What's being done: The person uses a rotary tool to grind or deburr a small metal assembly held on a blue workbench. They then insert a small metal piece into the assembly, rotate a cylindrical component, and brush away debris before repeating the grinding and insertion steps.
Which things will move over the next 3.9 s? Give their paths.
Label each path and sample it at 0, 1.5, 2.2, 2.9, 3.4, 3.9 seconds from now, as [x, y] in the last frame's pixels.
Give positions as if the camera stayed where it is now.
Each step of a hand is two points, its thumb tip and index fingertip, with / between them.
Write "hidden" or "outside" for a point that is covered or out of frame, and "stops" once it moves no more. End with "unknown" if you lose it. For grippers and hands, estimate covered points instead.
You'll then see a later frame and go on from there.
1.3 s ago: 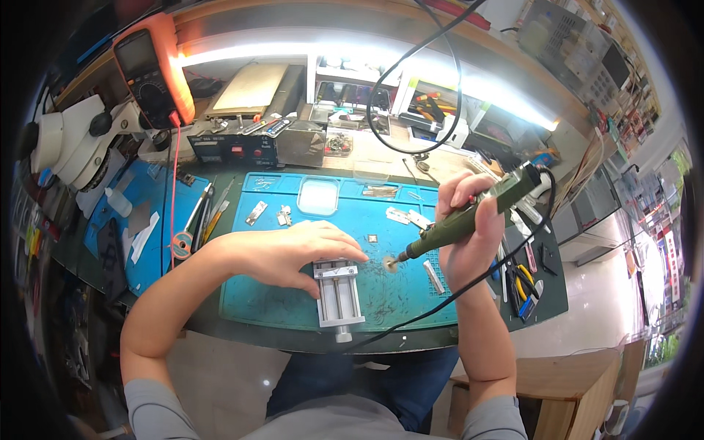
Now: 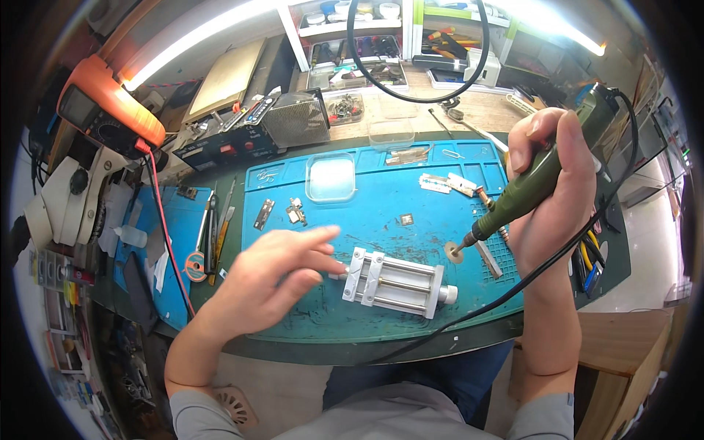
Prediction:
green rotary tool: [533, 184] [526, 189] [410, 234] [342, 273] [338, 281] [336, 277]
left hand: [322, 278]/[332, 224] [316, 274]/[314, 206] [358, 307]/[363, 223] [325, 300]/[331, 212] [310, 294]/[311, 212] [309, 294]/[309, 212]
right hand: [570, 111]/[522, 139] [569, 114]/[525, 138] [367, 201]/[382, 195] [283, 297]/[361, 244] [276, 308]/[359, 254] [275, 302]/[353, 253]

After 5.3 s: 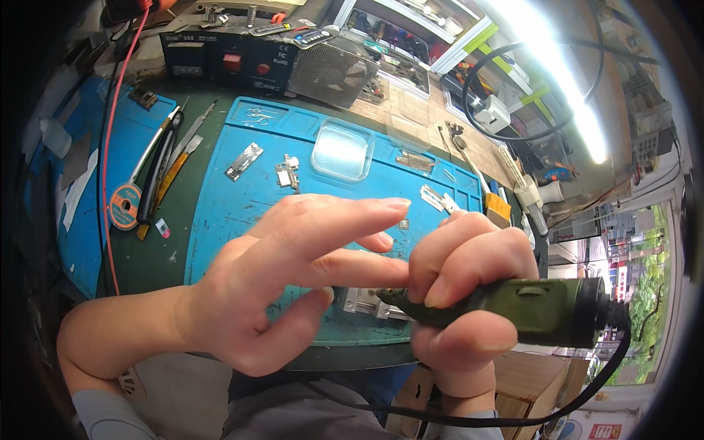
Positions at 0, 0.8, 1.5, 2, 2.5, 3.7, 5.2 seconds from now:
green rotary tool: [497, 308] [490, 304] [488, 305] [484, 302] [481, 307] [479, 325] [474, 311]
left hand: [296, 287]/[383, 188] [297, 287]/[380, 183] [294, 285]/[381, 185] [292, 284]/[380, 189] [289, 283]/[382, 194] [297, 292]/[392, 215] [286, 288]/[383, 210]
right hand: [487, 411]/[436, 279] [490, 374]/[433, 268] [484, 395]/[433, 273] [475, 398]/[434, 274] [443, 408]/[429, 278] [414, 423]/[425, 300] [419, 366]/[426, 268]

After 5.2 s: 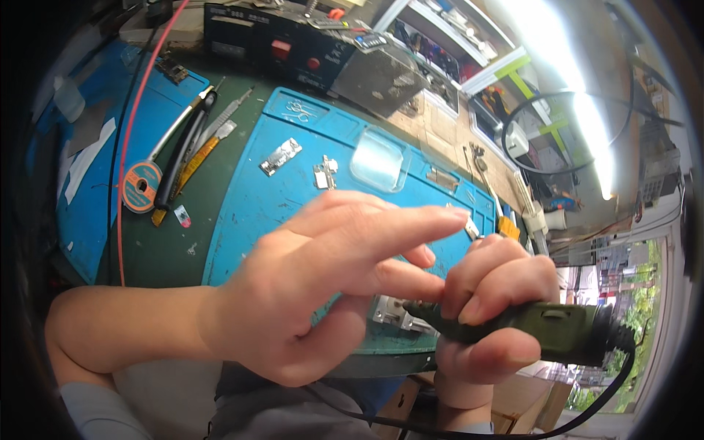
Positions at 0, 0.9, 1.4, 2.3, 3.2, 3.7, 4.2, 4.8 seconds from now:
green rotary tool: [520, 327] [516, 340] [496, 344] [482, 341] [489, 346] [492, 351] [493, 348] [494, 344]
left hand: [324, 295]/[438, 228] [303, 278]/[399, 192] [307, 275]/[414, 186] [299, 274]/[400, 177] [304, 267]/[372, 176] [301, 263]/[393, 189] [301, 262]/[391, 190] [299, 269]/[394, 187]
right hand: [485, 373]/[470, 287] [402, 376]/[444, 289] [376, 370]/[441, 293] [377, 370]/[440, 291] [354, 371]/[446, 301] [357, 374]/[449, 299] [355, 372]/[449, 301] [374, 359]/[439, 290]

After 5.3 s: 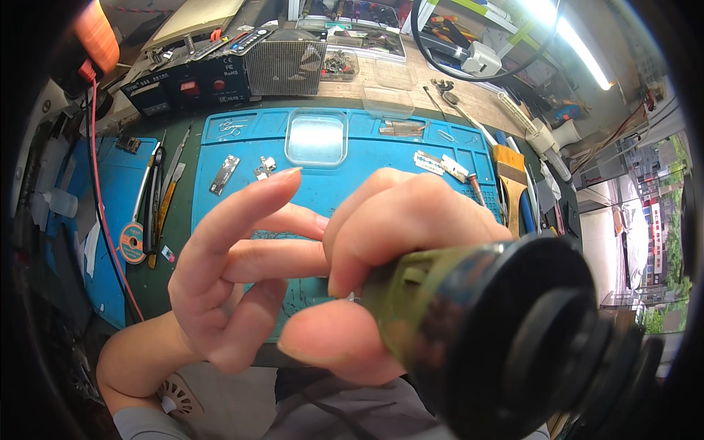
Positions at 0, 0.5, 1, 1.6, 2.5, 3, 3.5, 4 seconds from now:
green rotary tool: [438, 313] [446, 317] [441, 312] [435, 316] [432, 324] [424, 309] [426, 301] [433, 301]
left hand: [260, 267]/[278, 166] [263, 272]/[287, 174] [254, 273]/[279, 167] [260, 261]/[272, 184] [254, 273]/[286, 188] [259, 265]/[269, 177] [257, 273]/[268, 165] [262, 265]/[272, 172]
right hand: [277, 339]/[328, 262] [269, 352]/[335, 265] [281, 352]/[318, 277] [278, 349]/[318, 277] [274, 355]/[316, 277] [268, 334]/[321, 258] [276, 325]/[322, 261] [268, 335]/[319, 257]

